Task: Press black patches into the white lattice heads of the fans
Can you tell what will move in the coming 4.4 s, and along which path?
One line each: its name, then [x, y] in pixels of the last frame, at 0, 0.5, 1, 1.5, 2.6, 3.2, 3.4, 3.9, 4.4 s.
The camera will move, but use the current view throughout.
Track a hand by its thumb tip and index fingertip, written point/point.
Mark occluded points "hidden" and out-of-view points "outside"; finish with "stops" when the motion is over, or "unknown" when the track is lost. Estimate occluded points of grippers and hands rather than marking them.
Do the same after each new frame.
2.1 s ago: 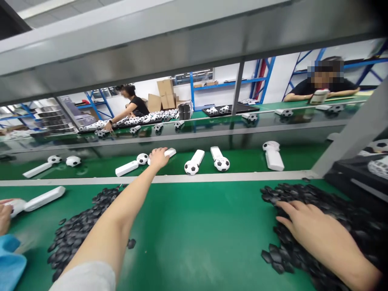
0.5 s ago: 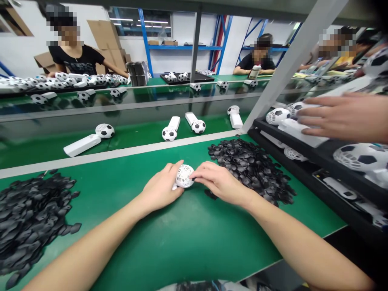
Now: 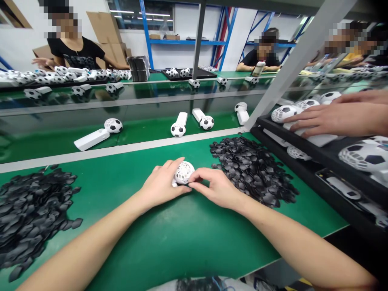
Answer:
white soccer-ball handheld fan: [181, 174] [183, 174] [175, 181] [175, 174] [176, 173] [183, 172] stops
black plastic patch: [187, 184] [186, 182] [184, 188] [178, 183] [175, 185] hidden hidden hidden hidden
black plastic patch: hidden hidden hidden [203, 166] [187, 187] [178, 188] [178, 188] [178, 188] hidden
black plastic patch: hidden hidden hidden hidden hidden [203, 173] [198, 174] [194, 186] [190, 188]
left hand: [190, 187]/[185, 159] [190, 184]/[187, 163] [176, 184]/[190, 166] [174, 182]/[191, 165] [191, 195]/[190, 169] [186, 196]/[198, 175] [185, 196]/[198, 175] [193, 198]/[197, 173] [192, 192]/[196, 177]
right hand: [192, 184]/[191, 185] [189, 182]/[192, 172] [215, 167]/[215, 167] [207, 166]/[202, 166] [209, 171]/[211, 167] [200, 178]/[195, 175] [200, 176]/[197, 177] [196, 186]/[195, 186] [193, 186]/[199, 180]

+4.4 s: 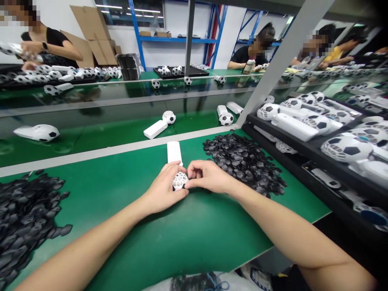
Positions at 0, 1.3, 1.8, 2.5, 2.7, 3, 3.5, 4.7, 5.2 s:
white soccer-ball handheld fan: [177, 171] [182, 170] [183, 170] [183, 171] [183, 171] [183, 170] [183, 170] [185, 171] [187, 169]
black plastic patch: [184, 186] [165, 180] [167, 182] hidden hidden hidden hidden hidden hidden
black plastic patch: hidden [187, 180] [178, 184] [178, 182] stops
left hand: [186, 190]/[189, 174] [171, 186]/[183, 173] [181, 188]/[183, 171] [182, 185]/[182, 172] [181, 183]/[182, 172] [181, 183]/[182, 171] [180, 182]/[181, 172] [178, 187]/[182, 170] [179, 186]/[182, 169]
right hand: [187, 184]/[193, 178] [187, 183]/[182, 181] [182, 181]/[180, 185] [179, 181]/[183, 180] [180, 181]/[184, 180] [179, 181]/[184, 178] [180, 180]/[185, 178] [184, 178]/[189, 180] [207, 182]/[206, 186]

